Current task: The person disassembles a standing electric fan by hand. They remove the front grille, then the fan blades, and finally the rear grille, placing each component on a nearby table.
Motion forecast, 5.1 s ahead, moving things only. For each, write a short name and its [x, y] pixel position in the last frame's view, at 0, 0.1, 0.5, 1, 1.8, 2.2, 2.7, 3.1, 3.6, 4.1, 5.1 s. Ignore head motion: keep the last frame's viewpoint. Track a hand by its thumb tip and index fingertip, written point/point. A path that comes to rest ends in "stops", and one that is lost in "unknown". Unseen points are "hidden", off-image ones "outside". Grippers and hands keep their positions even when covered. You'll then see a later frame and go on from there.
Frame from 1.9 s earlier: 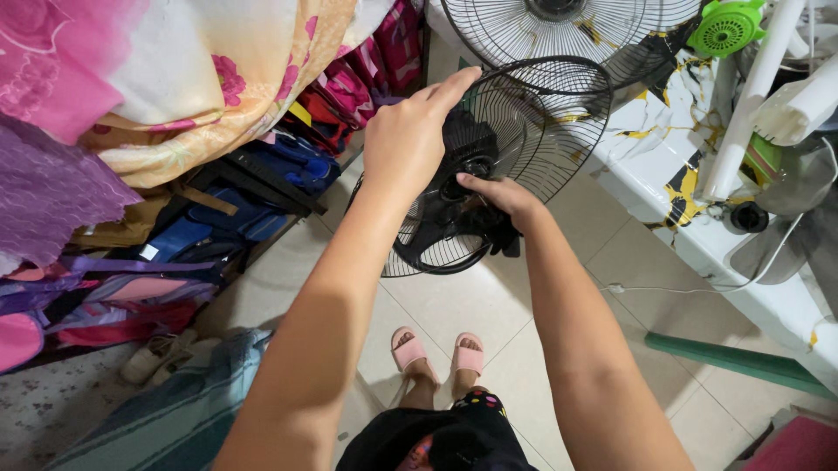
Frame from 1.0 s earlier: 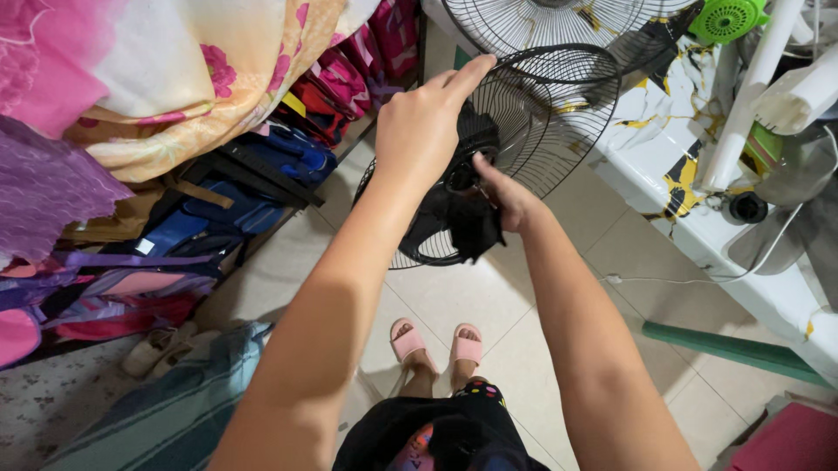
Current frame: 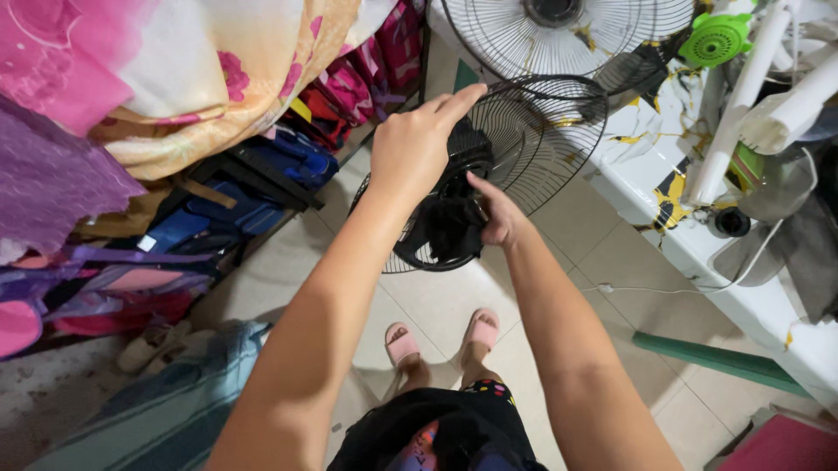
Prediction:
black wire rear fan grille: [491, 167] [492, 164] [485, 172] [455, 174] [475, 175] [457, 174] stops
black cleaning cloth: [456, 226] [461, 223] [521, 190] [631, 146] [655, 141] stops
black plastic locking ring: hidden hidden hidden [461, 183] hidden hidden [454, 192] [451, 192] [454, 194] [455, 196] [467, 203]
left hand: [438, 126]/[479, 84] [437, 126]/[477, 83] [434, 128]/[472, 84] [576, 223]/[590, 212] [474, 182]/[491, 144] [445, 194]/[458, 158] [383, 164]/[420, 108] [387, 161]/[421, 107] [394, 160]/[426, 109] stops
right hand: [471, 174]/[449, 197] [470, 174]/[451, 198] [455, 205]/[483, 183] [662, 150]/[667, 141] [460, 187]/[446, 195] [439, 207]/[462, 178] [438, 212]/[469, 187] [460, 177]/[464, 197] [474, 178]/[468, 199] [484, 185]/[484, 196] [513, 172]/[491, 183]

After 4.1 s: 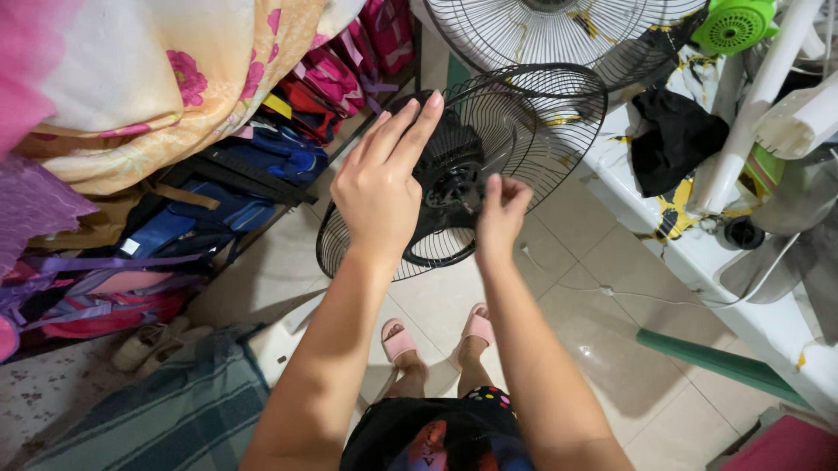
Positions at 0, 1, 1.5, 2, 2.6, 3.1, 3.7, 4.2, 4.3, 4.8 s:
black wire rear fan grille: [466, 169] [471, 166] [472, 164] [472, 163] [485, 170] [502, 196] [568, 235] [784, 117] [822, 63] outside
black plastic locking ring: [462, 187] [475, 194] [480, 191] [477, 198] [484, 224] [520, 237] [575, 229] [763, 177] [792, 144] [719, 12]
left hand: [397, 157]/[434, 99] [400, 154]/[438, 99] [396, 158]/[433, 100] [394, 156]/[431, 102] [396, 157]/[433, 99] [436, 197]/[430, 149] [457, 184]/[456, 165] [526, 115]/[530, 119] [544, 92]/[548, 99] [541, 3]/[532, 23]
right hand: [494, 175]/[493, 185] [526, 161]/[501, 170] [513, 159]/[491, 174] [502, 176]/[486, 181] [491, 201]/[484, 207] [555, 219]/[522, 213] [619, 211]/[574, 215] [767, 188]/[799, 158] [800, 153]/outside [722, 15]/outside

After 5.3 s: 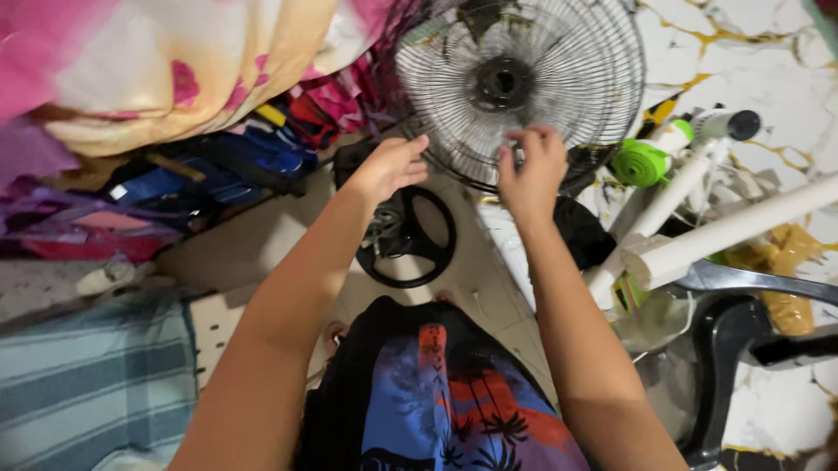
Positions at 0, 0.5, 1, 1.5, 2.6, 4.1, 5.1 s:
black wire rear fan grille: [504, 82] [382, 128] stops
black cleaning cloth: [581, 233] [581, 233] [581, 233] [505, 275] [326, 232] [361, 234] [409, 256]
black plastic locking ring: [519, 154] [502, 156] stops
left hand: [420, 138]/[422, 145] [359, 197]/[362, 183] [448, 253]/[434, 290] [496, 265]/[500, 256] [340, 183]/[348, 166] [359, 193]/[357, 177] [358, 201]/[353, 182]
right hand: [506, 150]/[513, 138] [400, 228]/[408, 219] [517, 257]/[527, 243] [522, 269]/[532, 262] [314, 229]/[314, 208] [348, 246]/[359, 230] [389, 236]/[395, 248]

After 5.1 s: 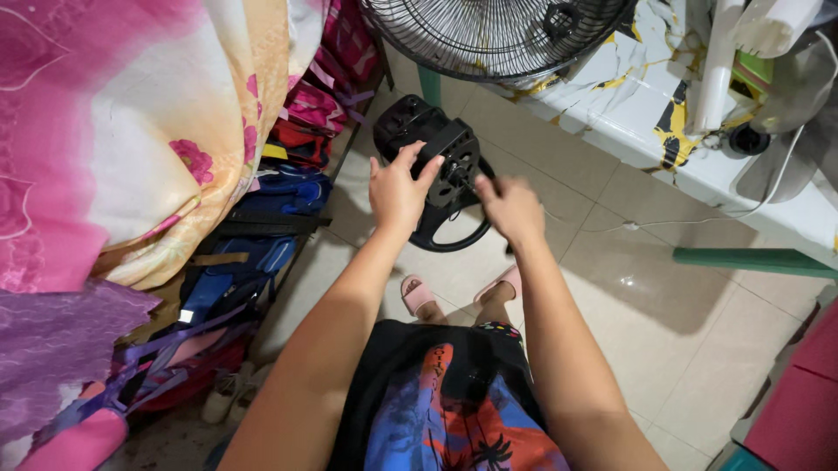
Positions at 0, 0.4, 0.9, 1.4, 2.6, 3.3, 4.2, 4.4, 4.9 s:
black cleaning cloth: [495, 196] [479, 250] [459, 175] [464, 170] [461, 169] [437, 187] [449, 159] [446, 236] [450, 122]
left hand: [442, 161]/[421, 146] [443, 161]/[422, 147] [439, 158]/[418, 145] [442, 162]/[421, 148] [431, 158]/[400, 127] [442, 135]/[406, 109] [425, 148]/[418, 132] [400, 156]/[388, 143] [403, 143]/[393, 129]
right hand: [482, 181]/[492, 191] [482, 183]/[482, 204] [462, 187]/[454, 176] [471, 172]/[476, 162] [459, 174]/[471, 165] [432, 184]/[439, 171] [454, 170]/[466, 162] [442, 209]/[449, 197] [474, 88]/[491, 60]

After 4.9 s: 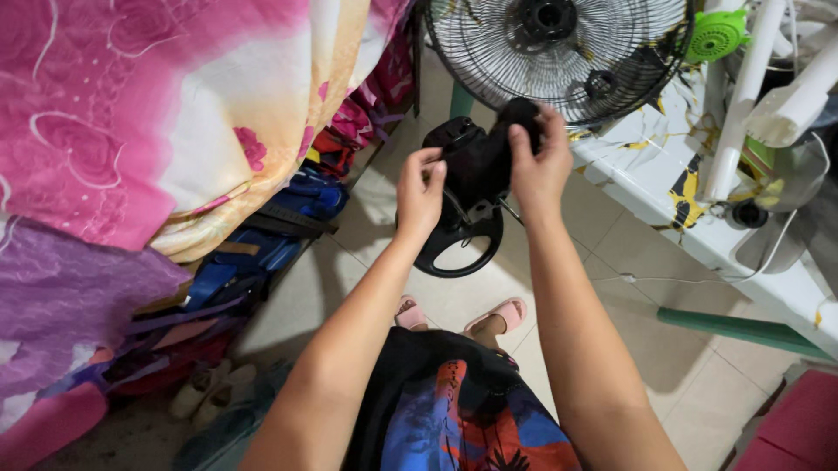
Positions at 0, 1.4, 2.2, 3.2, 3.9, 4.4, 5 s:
black cleaning cloth: [487, 157] [644, 276] [693, 406] [645, 448] [652, 408] [518, 285] [541, 197]
black power cord: hidden [584, 317] [641, 371] [539, 402] [610, 419] [438, 248] [510, 143]
left hand: [438, 170]/[431, 156] [559, 238]/[551, 239] [507, 352]/[511, 352] [446, 373]/[442, 361] [545, 328]/[556, 320] [425, 230]/[439, 240] [336, 192]/[327, 173]
right hand: [516, 130]/[534, 109] [680, 213]/[666, 226] [700, 346]/[671, 330] [610, 406]/[603, 390] [613, 369]/[603, 325] [490, 240]/[485, 247] [541, 164]/[547, 159]

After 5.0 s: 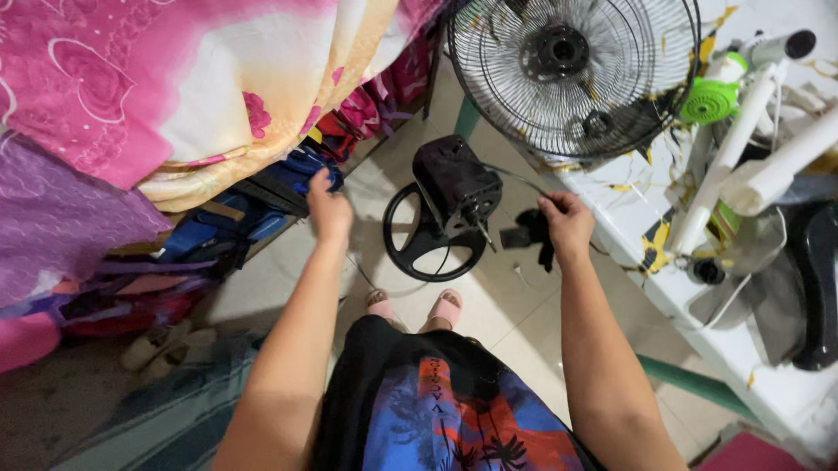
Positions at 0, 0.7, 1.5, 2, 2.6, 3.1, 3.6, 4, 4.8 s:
black cleaning cloth: [532, 234] [507, 170] [403, 171] [428, 198] [453, 182] [403, 206] [441, 180] [411, 170] [432, 170]
black fan motor on stand: [457, 181] [457, 181] [443, 203] [446, 203] [450, 215] [436, 206] [446, 208] stops
black power cord: [517, 179] [417, 265] stops
left hand: [342, 184]/[338, 164] [510, 193]/[498, 154] [402, 175]/[396, 166] [439, 221]/[444, 209] [468, 203]/[464, 189] [387, 215]/[388, 198] [442, 185]/[435, 153] [415, 170]/[409, 164] [436, 172]/[416, 156]
right hand: [538, 204]/[544, 201] [548, 145]/[524, 146] [456, 216]/[481, 202] [445, 225]/[488, 188] [439, 230]/[475, 212] [449, 220]/[481, 209] [449, 217]/[480, 208] stops

